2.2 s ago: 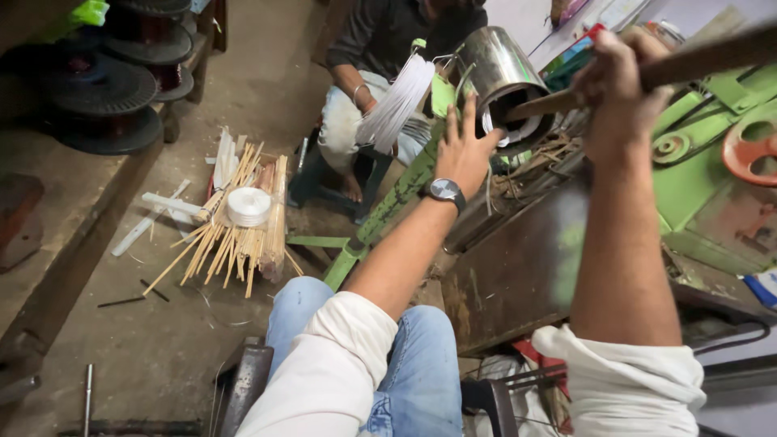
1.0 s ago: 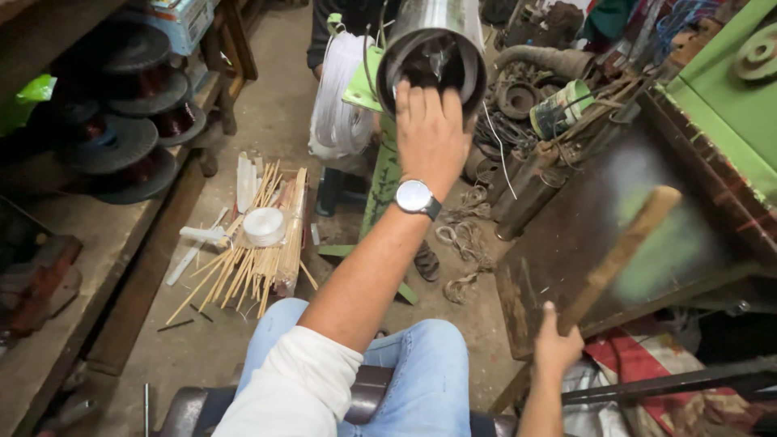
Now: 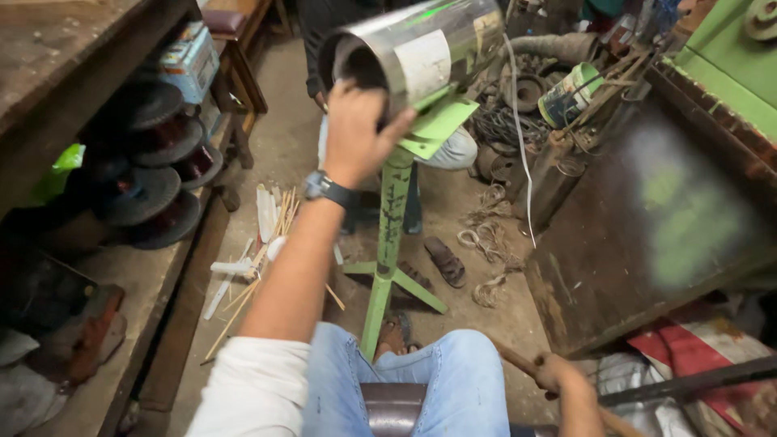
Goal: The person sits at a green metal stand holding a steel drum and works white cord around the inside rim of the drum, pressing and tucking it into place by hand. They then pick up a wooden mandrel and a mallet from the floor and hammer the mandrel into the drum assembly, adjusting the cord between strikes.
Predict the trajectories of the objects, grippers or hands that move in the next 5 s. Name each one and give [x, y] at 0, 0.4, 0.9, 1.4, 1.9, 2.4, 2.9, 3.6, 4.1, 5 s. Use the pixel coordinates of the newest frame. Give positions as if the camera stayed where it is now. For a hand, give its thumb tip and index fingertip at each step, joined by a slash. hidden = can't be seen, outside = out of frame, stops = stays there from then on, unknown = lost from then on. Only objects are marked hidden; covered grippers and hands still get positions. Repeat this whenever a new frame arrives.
shiny steel drum: [410, 63] [428, 63] [421, 60] [418, 59] [416, 99] [417, 68] [418, 75] [427, 77] [425, 65] [425, 64]
long wooden stick: [559, 382] [542, 379] [541, 383] [526, 401] hidden hidden hidden hidden hidden hidden
left hand: [412, 114]/[381, 111] [352, 95]/[336, 63] [531, 74]/[517, 27] [524, 86]/[522, 36] [375, 100]/[411, 50] [371, 101]/[409, 47] [386, 93]/[419, 50] [415, 148]/[426, 104] [419, 137]/[417, 137] [418, 138]/[416, 128]
right hand: [533, 376]/[530, 358] [540, 371]/[547, 366] [548, 387]/[549, 379] [494, 386]/[489, 383] [522, 288]/[526, 275] [417, 132]/[422, 133] [408, 130]/[418, 107] [436, 175]/[443, 135] [448, 174]/[463, 129] [441, 148]/[450, 123]

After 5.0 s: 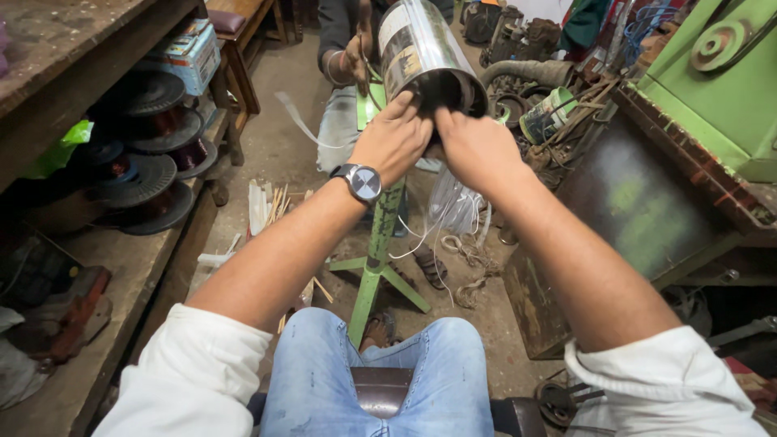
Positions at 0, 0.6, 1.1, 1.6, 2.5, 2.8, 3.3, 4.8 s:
shiny steel drum: [430, 67] [430, 72] [438, 90] [433, 80] [437, 85] [432, 86] [426, 91] [428, 92]
left hand: [419, 131]/[418, 123] [427, 123]/[424, 113] [422, 126]/[414, 115] [420, 151]/[424, 123] [417, 151]/[421, 127] [409, 146]/[411, 125] [405, 145]/[404, 131] outside
right hand: [439, 140]/[448, 119] [447, 124]/[451, 127] [439, 117]/[447, 126] [457, 162]/[449, 124] [457, 142]/[453, 135] [442, 140]/[443, 135] [440, 148]/[441, 140] [540, 312]/[546, 312]

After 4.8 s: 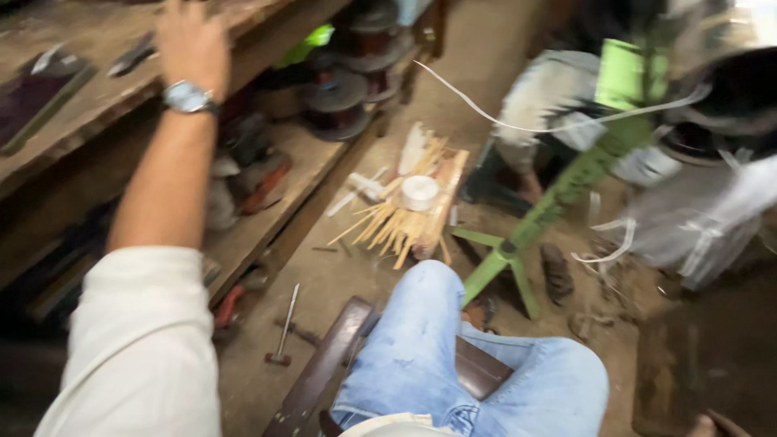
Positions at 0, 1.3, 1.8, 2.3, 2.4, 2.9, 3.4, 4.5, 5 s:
thin dark strip: hidden [539, 326] [536, 328] [529, 303] [521, 297] [512, 288] [499, 281] [448, 220] [451, 224]
thin dark strip: hidden [557, 335] [555, 337] [573, 335] [571, 331] [575, 333] [577, 334] [720, 137] hidden
left hand: [219, 17]/[220, 15] [533, 327]/[536, 315] [530, 332]/[530, 318] [516, 302]/[514, 301] [508, 287]/[506, 289] [499, 271]/[492, 278] [491, 264]/[491, 269] [446, 197]/[443, 202] [448, 200]/[447, 207]
right hand: [710, 403]/[719, 407] [568, 348]/[569, 339] [571, 349]/[573, 339] [588, 350]/[589, 342] [592, 349]/[593, 343] [590, 350]/[591, 342] [596, 350]/[599, 342] [714, 131]/[730, 134] [688, 130]/[728, 120]

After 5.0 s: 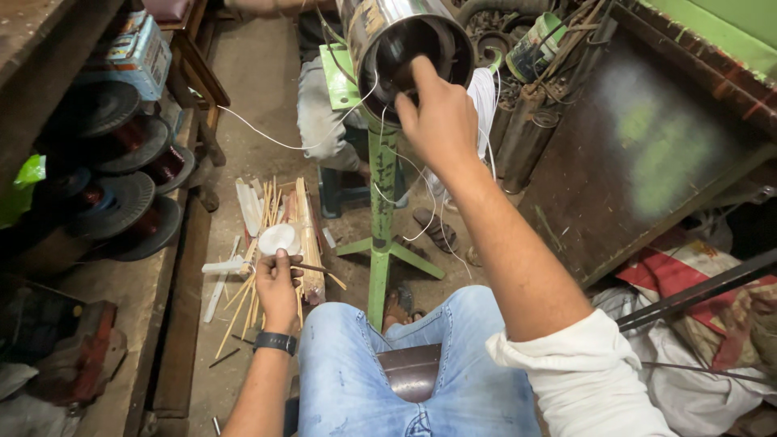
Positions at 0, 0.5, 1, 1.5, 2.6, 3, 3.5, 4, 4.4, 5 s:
shiny steel drum: [408, 55] [408, 55] [393, 36] [394, 35] [395, 32] [393, 41] [393, 41] [395, 35] stops
thin dark strip: [299, 266] [303, 267] hidden hidden hidden [418, 209] [512, 109] [441, 64] [436, 72] hidden
left hand: [281, 248]/[286, 253] [291, 253]/[295, 257] [369, 108]/[329, 64] [360, 96]/[327, 30] [367, 90]/[332, 23] [436, 227]/[404, 135] [424, 126]/[418, 84] [429, 100]/[430, 102] [436, 100]/[435, 103] [437, 99]/[435, 102]
right hand: [398, 96]/[415, 76] [386, 101]/[399, 85] [387, 106]/[393, 100] [386, 101]/[393, 103] [404, 98]/[397, 96] [424, 215]/[414, 185] [548, 127]/[562, 110] [459, 88]/[461, 82] [448, 79]/[442, 73] [454, 77]/[438, 72]

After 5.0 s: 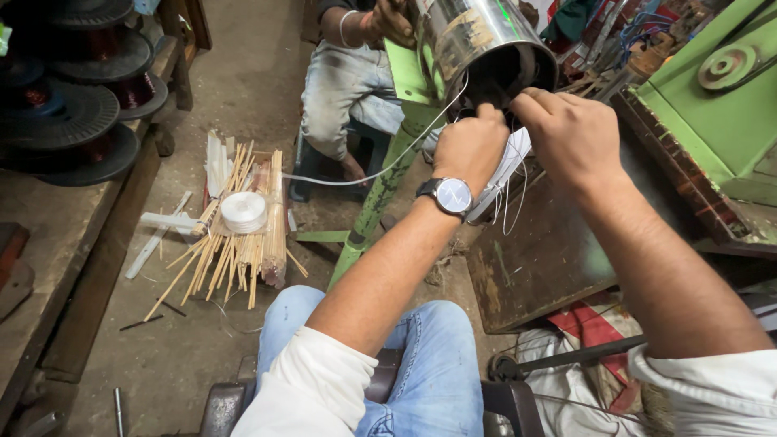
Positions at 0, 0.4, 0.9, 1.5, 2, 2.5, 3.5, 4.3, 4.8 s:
shiny steel drum: [488, 58] [492, 66] [487, 73] [492, 67] [486, 61] [484, 64] [461, 68] stops
thin dark strip: hidden hidden hidden hidden hidden hidden [564, 299] [514, 299] [512, 303]
left hand: [489, 128]/[485, 130] [482, 132]/[478, 136] [473, 130]/[474, 124] [479, 131]/[482, 120] [479, 125]/[480, 123] [478, 128]/[479, 123] [375, 243]/[379, 226] [263, 237]/[260, 225] [267, 237]/[265, 227]
right hand: [531, 117]/[521, 108] [518, 113]/[509, 98] [510, 119]/[508, 113] [514, 122]/[520, 125] [532, 109]/[525, 105] [517, 125]/[522, 130] [558, 290]/[571, 280] [509, 298]/[511, 292] [504, 300]/[504, 296]

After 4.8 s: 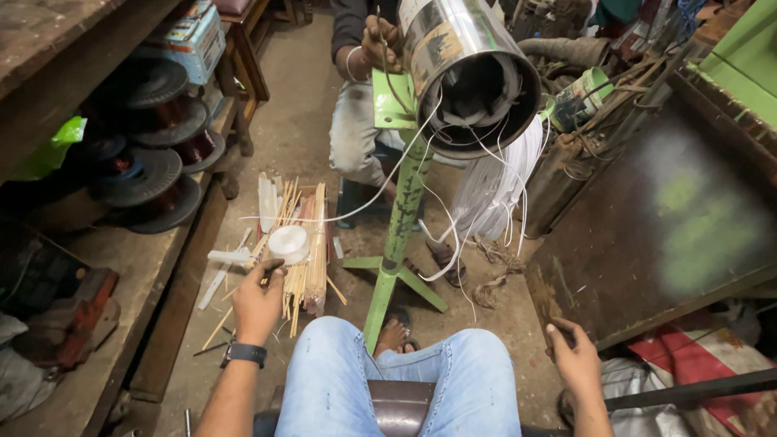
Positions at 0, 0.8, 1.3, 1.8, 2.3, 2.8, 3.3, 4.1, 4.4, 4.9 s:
thin dark strip: [270, 269] [274, 273] [260, 282] hidden hidden hidden hidden hidden hidden hidden
short wooden mandrel: hidden hidden outside outside outside outside [124, 360] [417, 304] outside [534, 239]
red-tipped mallet with metal handle: [188, 424] [188, 424] [188, 424] [188, 424] outside outside [167, 400] [531, 372] [656, 379] outside
left hand: [278, 271]/[278, 261] [283, 274]/[285, 265] [268, 276]/[266, 265] outside/[167, 425] outside outside [180, 396]/[158, 380] [444, 322]/[440, 259] outside [636, 326]/[585, 314]
right hand: [550, 327]/[553, 322] [545, 327]/[547, 322] [542, 311]/[552, 312] [539, 346]/[552, 338] outside outside [483, 374]/[492, 345] [601, 422]/[614, 405] [658, 424]/[655, 395] outside/[731, 436]

